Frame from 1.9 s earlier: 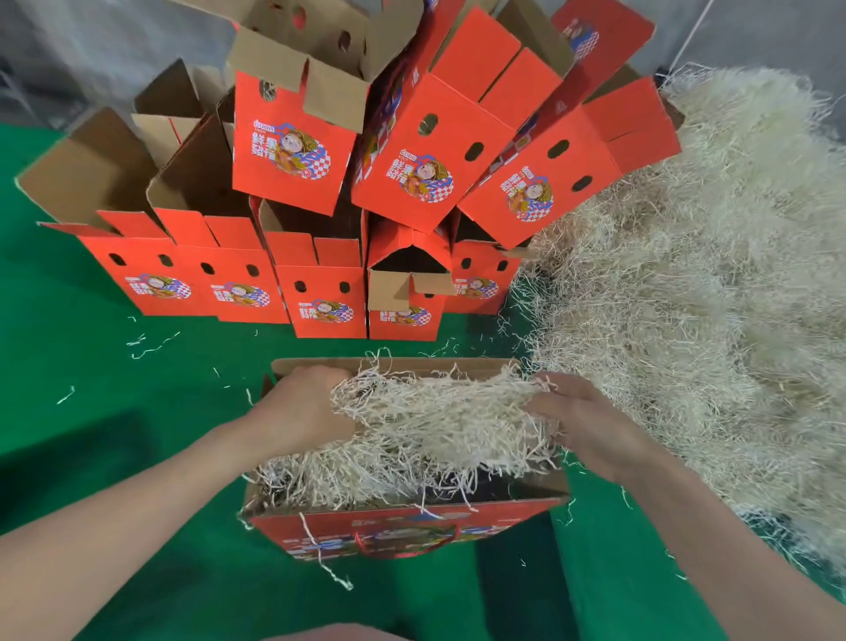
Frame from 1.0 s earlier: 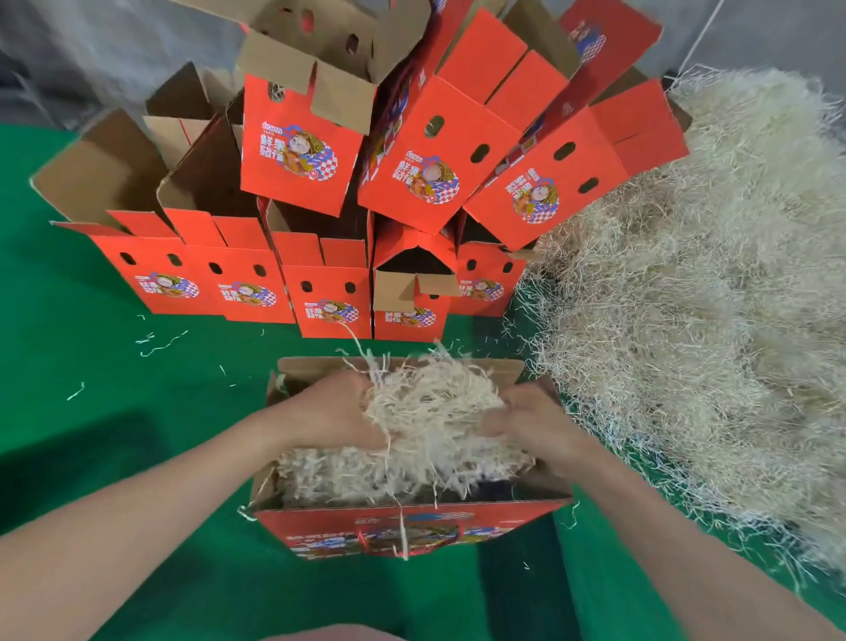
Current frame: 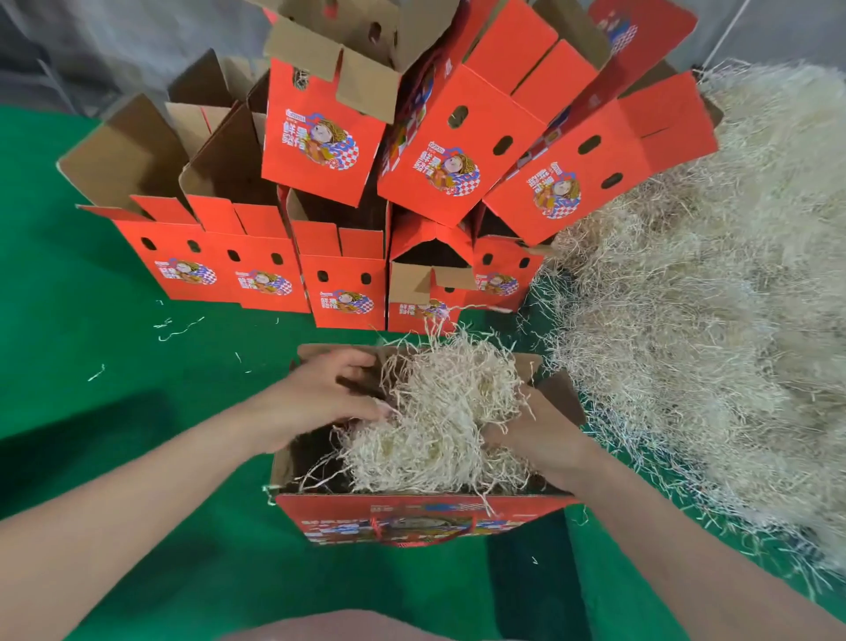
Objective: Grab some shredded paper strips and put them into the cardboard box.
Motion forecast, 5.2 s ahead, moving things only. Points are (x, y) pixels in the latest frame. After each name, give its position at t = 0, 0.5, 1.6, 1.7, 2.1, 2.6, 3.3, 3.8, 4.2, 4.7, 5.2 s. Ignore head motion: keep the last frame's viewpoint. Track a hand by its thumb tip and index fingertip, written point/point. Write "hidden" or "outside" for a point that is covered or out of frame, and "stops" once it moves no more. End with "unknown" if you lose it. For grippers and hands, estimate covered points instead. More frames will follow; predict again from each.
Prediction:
bunch of shredded paper strips: (436, 420) (426, 423) (436, 422) (438, 419) (428, 415) (422, 429) (420, 414) (408, 421) (428, 410) (411, 422) (422, 432)
left hand: (392, 418)/(387, 369) (369, 415)/(371, 368) (431, 437)/(427, 402) (380, 434)/(373, 379) (367, 432)/(392, 361) (351, 420)/(339, 362) (422, 392)/(422, 387) (346, 412)/(324, 363) (384, 380)/(379, 379) (310, 408)/(333, 374) (400, 415)/(387, 401)
right hand: (467, 430)/(473, 386) (510, 438)/(521, 398) (438, 450)/(435, 396) (475, 428)/(485, 390) (479, 439)/(475, 372) (495, 419)/(516, 361) (440, 463)/(453, 356) (496, 429)/(506, 368) (468, 441)/(470, 375) (525, 436)/(520, 401) (518, 442)/(492, 388)

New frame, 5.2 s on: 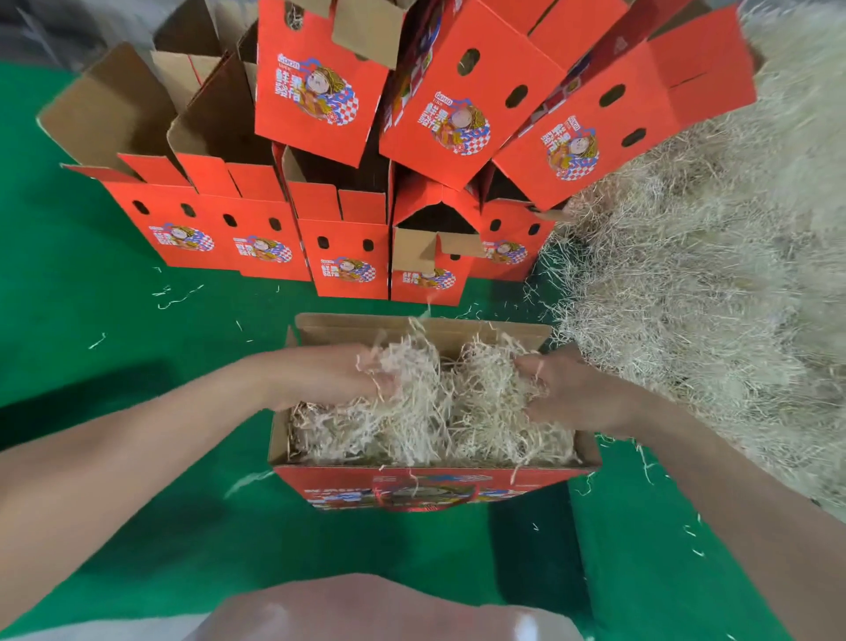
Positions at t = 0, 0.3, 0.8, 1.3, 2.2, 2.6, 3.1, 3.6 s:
bunch of shredded paper strips: (430, 403) (421, 427) (422, 441) (411, 445) (427, 458) (426, 450) (431, 457) (424, 457)
left hand: (407, 386)/(393, 372) (363, 416)/(353, 422) (353, 456)/(350, 447) (358, 456)/(355, 454) (407, 445)/(408, 434) (388, 479)/(398, 473) (440, 447)/(423, 449) (362, 485)/(370, 470)
right hand: (529, 415)/(503, 360) (496, 415)/(483, 408) (487, 444)/(486, 445) (436, 458)/(421, 452) (462, 430)/(455, 432) (488, 479)/(479, 473) (487, 451)/(465, 431) (481, 454)/(461, 452)

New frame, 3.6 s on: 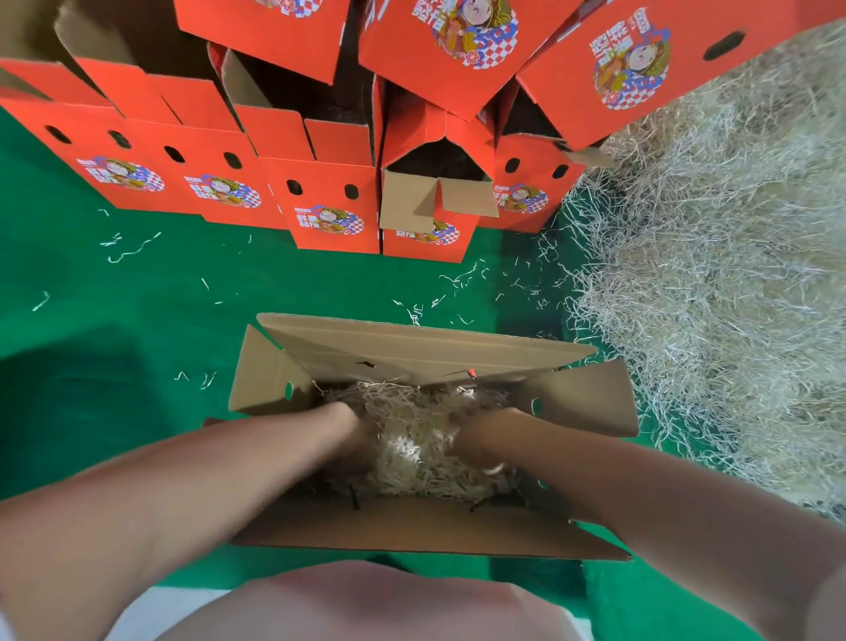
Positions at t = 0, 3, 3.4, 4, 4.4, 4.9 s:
red cardboard fruit box: (426, 439) (426, 439) (426, 439) (419, 436) (291, 394) (186, 378)
bunch of shredded paper strips: (412, 443) (393, 449) (396, 444) (402, 449) (319, 422) (209, 392)
right hand: (475, 444)/(454, 436) (467, 467)/(471, 461) (468, 455)/(462, 448) (507, 358)/(502, 312) (401, 320)/(423, 333) (291, 317)/(324, 345)

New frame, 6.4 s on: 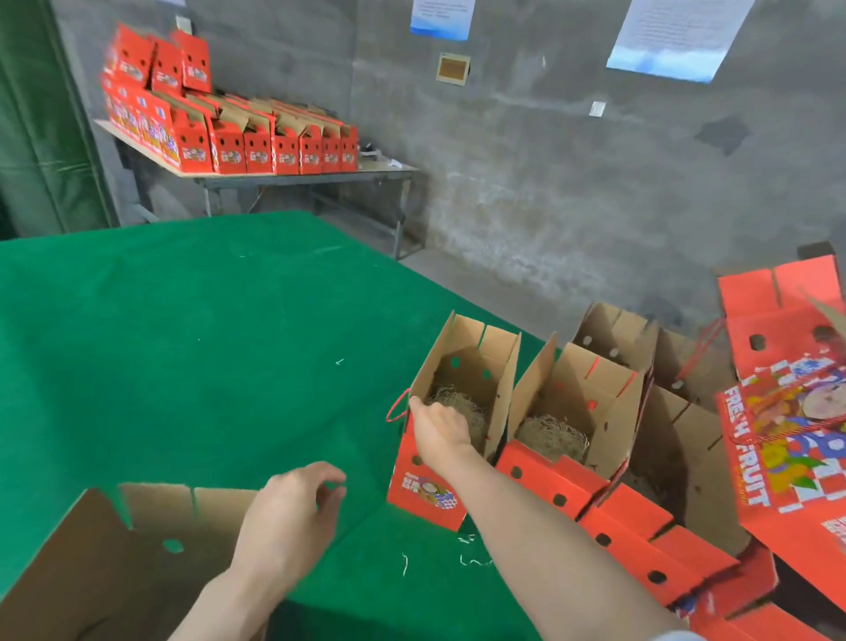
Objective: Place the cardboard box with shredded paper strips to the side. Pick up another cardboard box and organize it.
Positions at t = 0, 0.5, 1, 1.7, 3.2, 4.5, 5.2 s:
red cardboard fruit box: (126, 575) (126, 575) outside outside hidden hidden hidden
left hand: (340, 485)/(348, 475) (299, 474)/(308, 468) (333, 595)/(318, 586) outside unknown
right hand: (437, 423)/(419, 397) (309, 448)/(305, 453) (381, 527)/(380, 538) outside unknown

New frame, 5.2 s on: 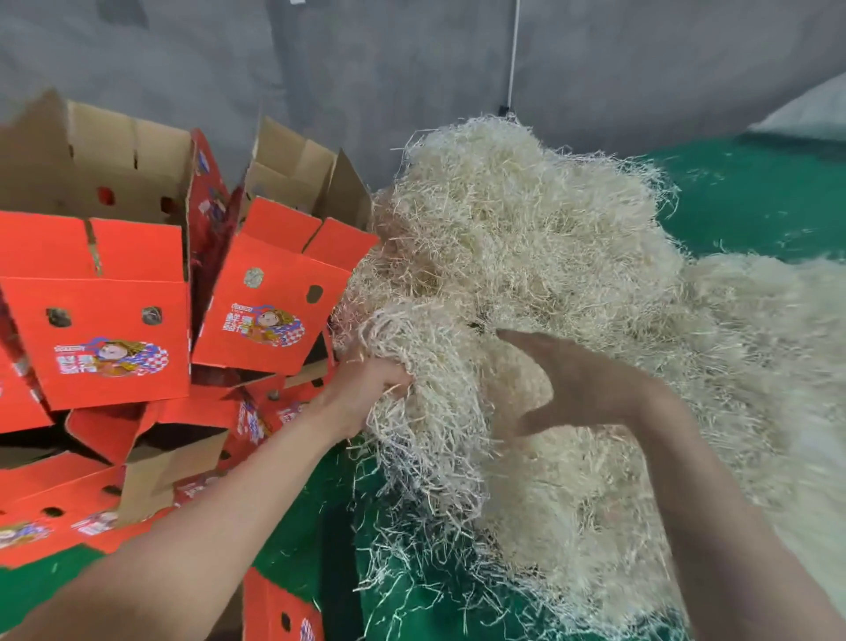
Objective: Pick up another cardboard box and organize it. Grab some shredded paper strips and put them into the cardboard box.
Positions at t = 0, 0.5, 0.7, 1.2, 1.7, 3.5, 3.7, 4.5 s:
bunch of shredded paper strips: (426, 403) (402, 360) (407, 343) (398, 305) (393, 281) (381, 298) (406, 288) (386, 327)
left hand: (405, 374)/(418, 378) (346, 314)/(350, 326) (365, 306)/(360, 289) (354, 232)/(359, 237) (333, 198)/(374, 204) (360, 277)/(372, 283) unknown
right hand: (507, 428)/(488, 318) (451, 462)/(442, 427) (487, 430)/(523, 450) (479, 367)/(468, 361) (473, 335)/(461, 270) (436, 352)/(428, 310) (540, 387)/(541, 378) (459, 364)/(455, 349)

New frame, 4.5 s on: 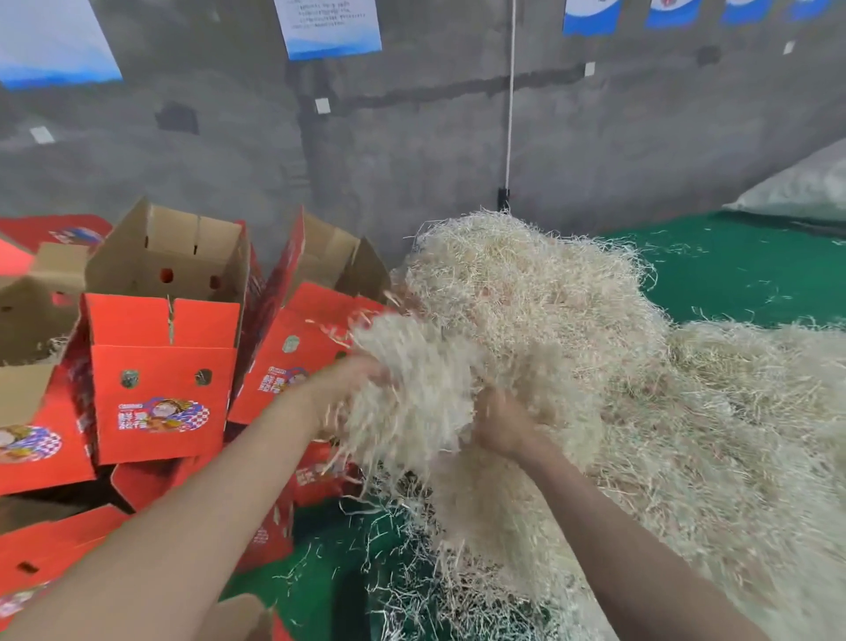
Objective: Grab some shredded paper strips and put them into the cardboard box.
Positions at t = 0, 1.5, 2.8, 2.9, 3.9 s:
bunch of shredded paper strips: (407, 390) (463, 367) (429, 371) (418, 316) (104, 579)
left hand: (400, 376)/(399, 381) (439, 399)/(428, 326) (411, 373)/(424, 327) (416, 312)/(403, 283) (77, 570)/outside
right hand: (470, 423)/(466, 410) (490, 356)/(483, 328) (464, 392)/(467, 404) (490, 410)/(490, 426) (186, 592)/(204, 466)

